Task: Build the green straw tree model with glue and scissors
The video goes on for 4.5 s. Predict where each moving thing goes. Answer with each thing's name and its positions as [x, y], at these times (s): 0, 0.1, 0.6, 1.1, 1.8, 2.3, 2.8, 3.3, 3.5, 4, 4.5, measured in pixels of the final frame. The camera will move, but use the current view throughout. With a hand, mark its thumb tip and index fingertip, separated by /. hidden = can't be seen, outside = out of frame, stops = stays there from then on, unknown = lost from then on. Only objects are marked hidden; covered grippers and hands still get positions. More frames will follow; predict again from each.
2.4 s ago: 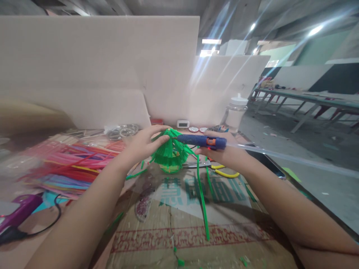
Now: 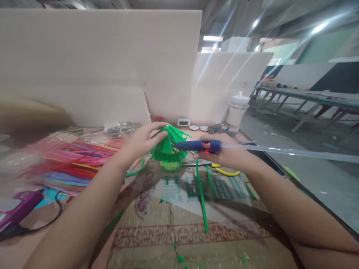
blue hot glue gun: [201, 146] [201, 146] [201, 147] [209, 132] [194, 131] stops
long green straw: [201, 194] [201, 194] [201, 194] [201, 194] [201, 194] [201, 194] [217, 169] [195, 191] [191, 196] [187, 188] [178, 191]
right hand: [193, 157]/[192, 149] [193, 157]/[191, 149] [193, 157]/[197, 152] [198, 139]/[203, 133] [193, 133]/[194, 133] [203, 135]/[203, 146] [200, 140]/[197, 136] [176, 149]/[182, 149] [175, 150]/[179, 151] [174, 148]/[176, 149] [173, 153]/[178, 152]

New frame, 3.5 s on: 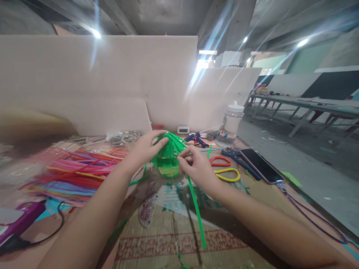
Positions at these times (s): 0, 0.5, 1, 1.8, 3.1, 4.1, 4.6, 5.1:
long green straw: [195, 200] [191, 193] [183, 196] [190, 187] [187, 189] [190, 189] [189, 189] [180, 186]
left hand: [168, 138]/[168, 133] [168, 138]/[168, 133] [168, 138]/[167, 133] [168, 138]/[166, 132] [170, 139]/[169, 134] [175, 150]/[171, 134] stops
right hand: [178, 157]/[181, 158] [176, 155]/[178, 156] [175, 160]/[180, 159] [178, 159]/[180, 163] [177, 163]/[177, 165] [176, 162]/[177, 165] [175, 164]/[177, 166] [183, 156]/[181, 157]

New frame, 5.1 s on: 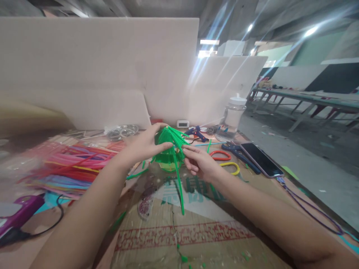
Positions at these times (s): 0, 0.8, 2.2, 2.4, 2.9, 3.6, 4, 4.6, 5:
left hand: [173, 144]/[170, 128] [174, 146]/[173, 129] [170, 140]/[168, 127] [171, 140]/[168, 127] [188, 158]/[193, 139] [190, 144]/[194, 142] [199, 159]/[203, 158] [162, 123]/[163, 136] [184, 142]/[183, 144]
right hand: [182, 150]/[180, 151] [181, 152]/[187, 156] [214, 127]/[215, 119] [220, 123]/[222, 121] [220, 132]/[206, 128] [202, 139]/[197, 151] [195, 161]/[192, 165] [204, 133]/[200, 138] [202, 142]/[197, 139]

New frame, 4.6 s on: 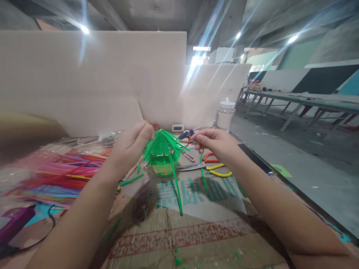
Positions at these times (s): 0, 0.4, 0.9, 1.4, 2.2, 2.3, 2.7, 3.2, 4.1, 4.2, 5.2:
left hand: [153, 129]/[155, 141] [175, 146]/[175, 148] [167, 140]/[165, 142] [167, 140]/[165, 143] [187, 160]/[190, 164] [187, 162]/[188, 168] [180, 146]/[180, 151] [180, 145]/[179, 145] [183, 149]/[183, 149] [184, 150]/[183, 150] [190, 151]/[182, 156]
right hand: [193, 137]/[190, 141] [191, 145]/[187, 142] [186, 148]/[182, 147] [183, 153]/[186, 159] [182, 164]/[188, 153] [181, 167]/[188, 155] [182, 163]/[180, 146] [183, 160]/[173, 144] [185, 158]/[180, 130] [184, 159]/[178, 130] [184, 156]/[177, 151]

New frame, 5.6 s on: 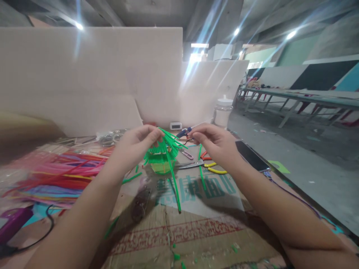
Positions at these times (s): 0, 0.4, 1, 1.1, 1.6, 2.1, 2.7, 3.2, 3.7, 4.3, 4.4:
left hand: [162, 132]/[163, 139] [175, 157]/[181, 143] [180, 142]/[181, 145] [180, 142]/[183, 144] [178, 142]/[179, 133] [153, 128]/[153, 126] [154, 129]/[155, 126] stops
right hand: [192, 134]/[188, 137] [188, 140]/[186, 142] [186, 144]/[177, 142] [187, 146]/[175, 141] [195, 136]/[193, 141] [243, 110]/[242, 111] [204, 133]/[205, 134] [212, 128]/[210, 128] [215, 129]/[214, 132] unknown

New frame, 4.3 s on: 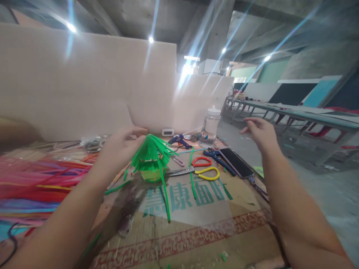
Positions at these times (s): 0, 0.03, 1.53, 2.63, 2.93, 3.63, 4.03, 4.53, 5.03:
long green straw: [164, 188] [164, 188] [164, 188] [166, 195] [165, 195] [162, 187] stops
left hand: [147, 137]/[147, 134] [148, 137]/[148, 134] [159, 147]/[160, 154] [156, 149]/[156, 134] [158, 151]/[157, 135] [156, 150]/[153, 134] [155, 150]/[153, 134] [154, 147]/[153, 134] [153, 146]/[153, 134]

